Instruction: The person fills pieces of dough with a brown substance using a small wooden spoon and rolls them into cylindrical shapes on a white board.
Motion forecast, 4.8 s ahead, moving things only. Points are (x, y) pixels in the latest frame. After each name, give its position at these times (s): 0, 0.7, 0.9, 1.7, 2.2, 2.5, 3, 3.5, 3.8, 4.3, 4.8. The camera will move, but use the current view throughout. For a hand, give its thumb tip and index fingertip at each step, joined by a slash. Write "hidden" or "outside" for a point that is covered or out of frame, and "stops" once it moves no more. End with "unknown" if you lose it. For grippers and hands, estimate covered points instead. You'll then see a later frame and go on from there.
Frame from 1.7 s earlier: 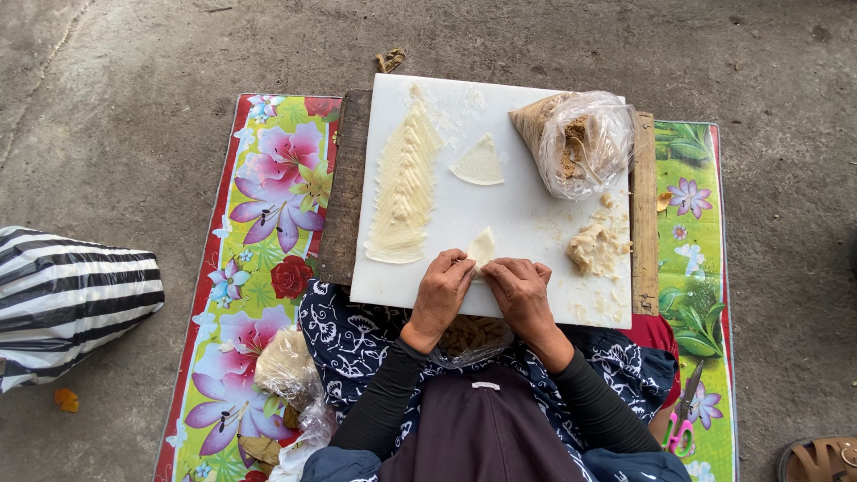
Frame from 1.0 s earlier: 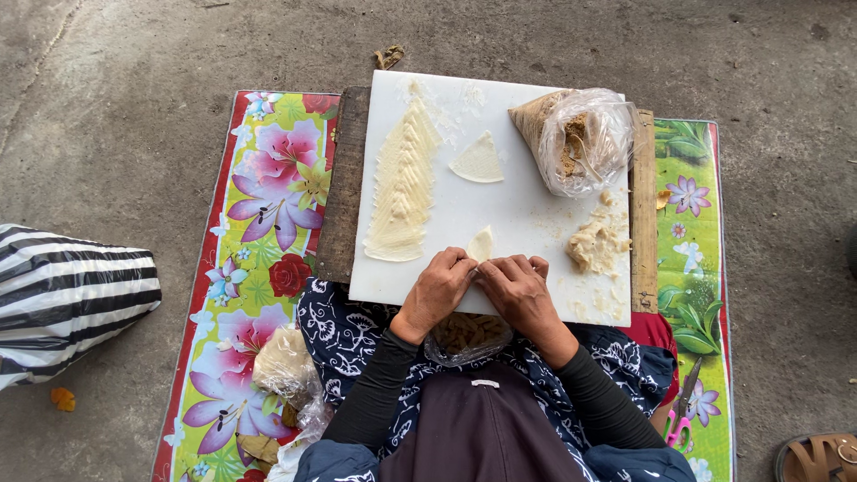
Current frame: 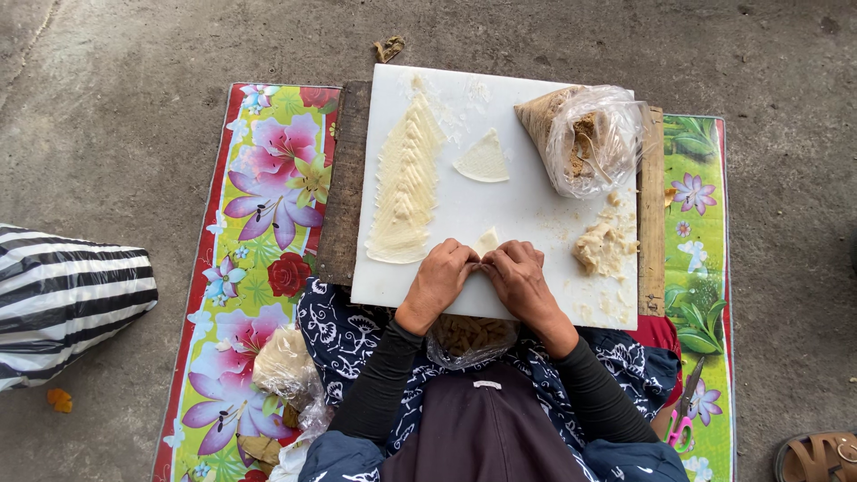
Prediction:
triangular dough wrapper: (487, 242) (484, 240) (485, 240) (479, 234) (481, 217) (484, 217) (479, 303) hidden hidden hidden hidden
triangular dough wrapper: (483, 161) (483, 161) (483, 161) (483, 161) (483, 161) (483, 161) (483, 161) (488, 157) (493, 162) (475, 240) (471, 241)
small wooden spoon: (593, 165) (593, 165) (593, 165) (593, 165) (593, 165) (593, 165) (593, 165) (593, 165) (591, 163) (595, 164) (541, 207)
left hand: (477, 267)/(473, 259) (474, 252)/(467, 248) (474, 252)/(469, 247) (469, 235)/(464, 230) (464, 232)/(460, 226) (463, 232)/(460, 227) (456, 190)/(447, 180) (460, 159)/(456, 153) (474, 163)/(472, 150) (456, 244)/(450, 236) (445, 250)/(442, 244)
right hand: (483, 267)/(484, 259) (483, 260)/(483, 253) (483, 254)/(485, 247) (488, 247)/(486, 234) (473, 233)/(495, 193) (485, 227)/(489, 194) (480, 311)/(482, 299) (593, 215)/(610, 198) (593, 172)/(605, 164) (618, 167)/(613, 171) (578, 219)/(570, 218)

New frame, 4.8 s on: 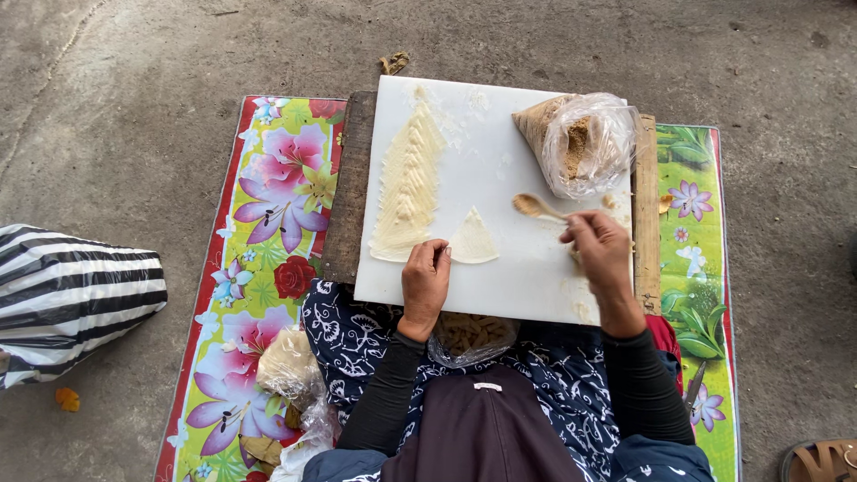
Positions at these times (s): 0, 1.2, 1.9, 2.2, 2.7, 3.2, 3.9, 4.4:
small wooden spoon: (540, 210) (491, 234) (582, 169) stops
left hand: (448, 249)/(445, 244) (444, 247)/(443, 240) (455, 245)/(452, 237) (456, 246)/(451, 235) (458, 248)/(457, 240) (460, 250)/(459, 243) (461, 256)/(465, 247) (469, 264)/(465, 248)
right hand: (575, 221)/(568, 220) (519, 247)/(519, 239) (554, 208)/(567, 196) (494, 266)/(496, 249) (498, 253)/(494, 244) (486, 248)/(482, 232) (477, 256)/(474, 246) (485, 261)/(475, 247)

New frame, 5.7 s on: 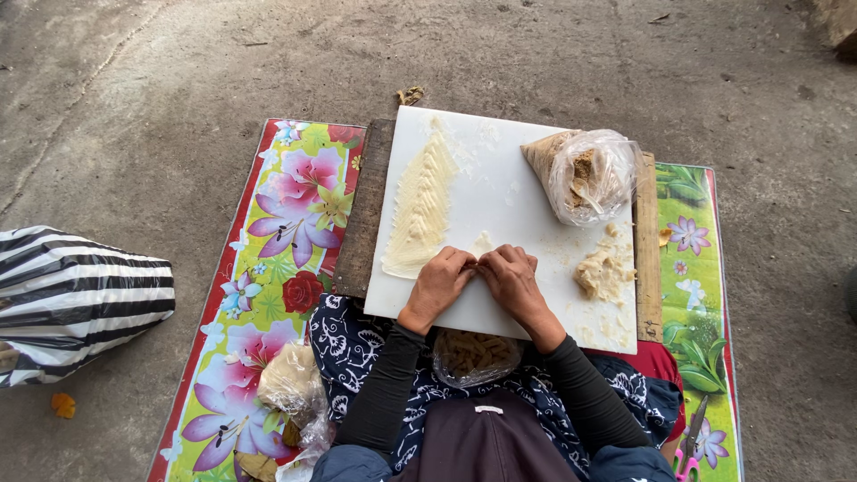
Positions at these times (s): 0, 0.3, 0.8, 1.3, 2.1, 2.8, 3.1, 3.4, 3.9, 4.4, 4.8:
triangular dough wrapper: (482, 246) (482, 247) (481, 247) (481, 247) (477, 237) (482, 227) (480, 227) (467, 326) hidden hidden hidden
triangular dough wrapper: hidden hidden hidden hidden hidden hidden (414, 263) (414, 263) (436, 264) (520, 249) (486, 279)
left hand: (475, 271)/(472, 260) (475, 262)/(470, 258) (475, 259)/(469, 256) (477, 255)/(469, 253) (463, 248)/(463, 239) (432, 257)/(428, 248) (398, 269)/(384, 260) (400, 266)/(391, 263) (433, 246)/(424, 244) (503, 236)/(500, 237) (471, 273)/(464, 270)
right hand: (480, 270)/(482, 264) (483, 271)/(484, 262) (484, 263)/(485, 255) (487, 260)/(486, 252) (473, 246)/(493, 214) (485, 236)/(486, 215) (486, 235)/(485, 224) (477, 329)/(477, 325) (544, 250)/(542, 244) (584, 202)/(591, 195) (559, 213)/(573, 204)

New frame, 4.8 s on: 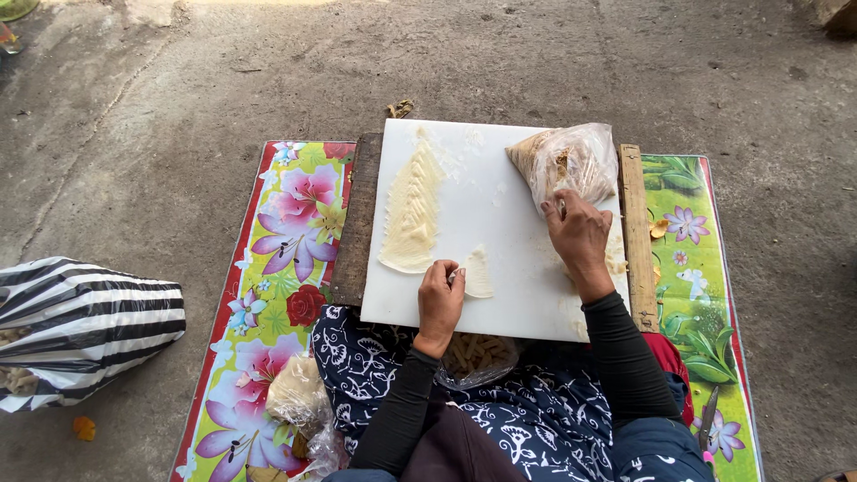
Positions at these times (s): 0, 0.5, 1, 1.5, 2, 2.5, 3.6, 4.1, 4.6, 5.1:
small wooden spoon: (560, 195) (565, 181) (573, 186) (525, 233) (483, 279) (483, 282) (561, 190) stops
left hand: (462, 269)/(455, 267) (461, 274)/(456, 271) (457, 274)/(454, 269) (453, 275)/(451, 271) (448, 276)/(446, 276) (449, 275)/(446, 274) (446, 276)/(446, 269) (454, 285)/(452, 275) (462, 285)/(462, 275) (464, 286)/(464, 274)
right hand: (543, 205)/(557, 196) (573, 197)/(575, 204) (589, 196)/(589, 199) (554, 250)/(550, 247) (512, 290)/(508, 284) (520, 295)/(505, 287) (538, 240)/(542, 235) (494, 292)/(491, 283) (482, 287)/(481, 279) (477, 290)/(472, 278)

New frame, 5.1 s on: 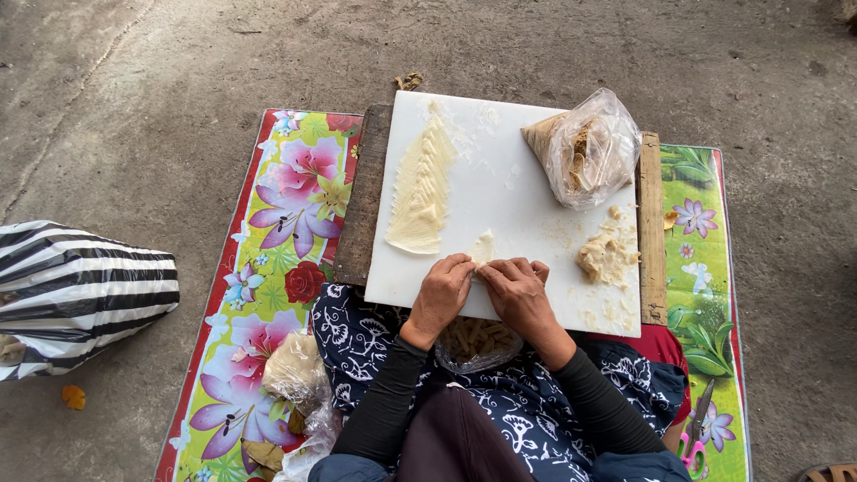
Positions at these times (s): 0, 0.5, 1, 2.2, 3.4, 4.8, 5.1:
triangular dough wrapper: (482, 250) (482, 247) (485, 245) (482, 244) (484, 251) (476, 254) (463, 329)
left hand: (472, 275)/(473, 263) (476, 275)/(473, 264) (476, 258)/(470, 252) (475, 252)/(467, 250) (479, 258)/(471, 254) (401, 241)/(384, 231) (397, 241)/(386, 237)
right hand: (486, 280)/(481, 267) (482, 285)/(481, 267) (489, 260)/(489, 255) (483, 263)/(485, 251) (491, 260)/(491, 256) (482, 264)/(487, 259) (473, 340)/(475, 328)

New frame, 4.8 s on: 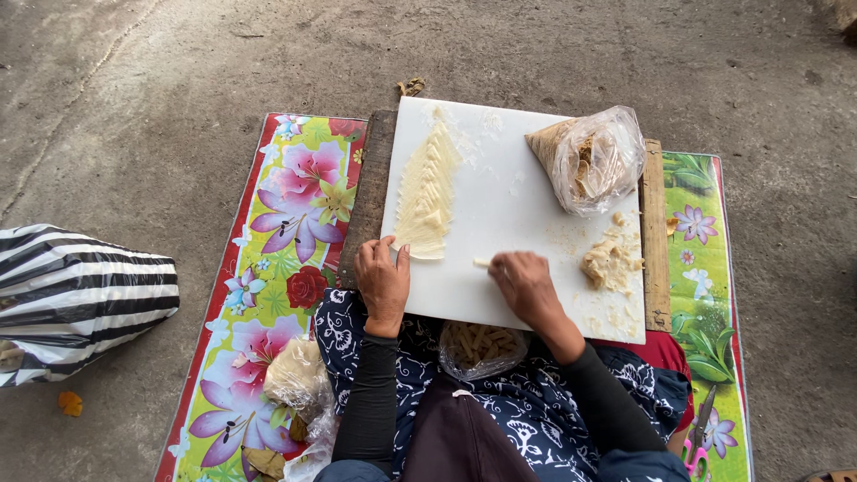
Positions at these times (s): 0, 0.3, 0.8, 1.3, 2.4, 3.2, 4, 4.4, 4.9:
triangular dough wrapper: (482, 262) (471, 338) hidden hidden hidden hidden hidden hidden hidden
triangular dough wrapper: (427, 244) (427, 243) (428, 244) (505, 228) (496, 255) (488, 256) stops
small wooden spoon: (583, 189) (583, 189) (583, 189) (583, 189) (592, 173) (547, 223) (492, 261) (490, 261) (592, 198)
left hand: (407, 248)/(390, 239) (403, 249)/(392, 244) (408, 248)/(400, 248) (502, 216)/(496, 212) (477, 261)/(472, 259) (464, 259)/(460, 254) (462, 260)/(459, 255) (456, 257)/(453, 250) (455, 257)/(453, 249)
right hand: (489, 272)/(493, 268) (481, 349)/(483, 337) (488, 345)/(487, 333) (529, 316)/(532, 306) (601, 183)/(602, 188) (578, 234)/(574, 231) (519, 267)/(516, 262) (517, 268)/(512, 265) (619, 218)/(618, 215)

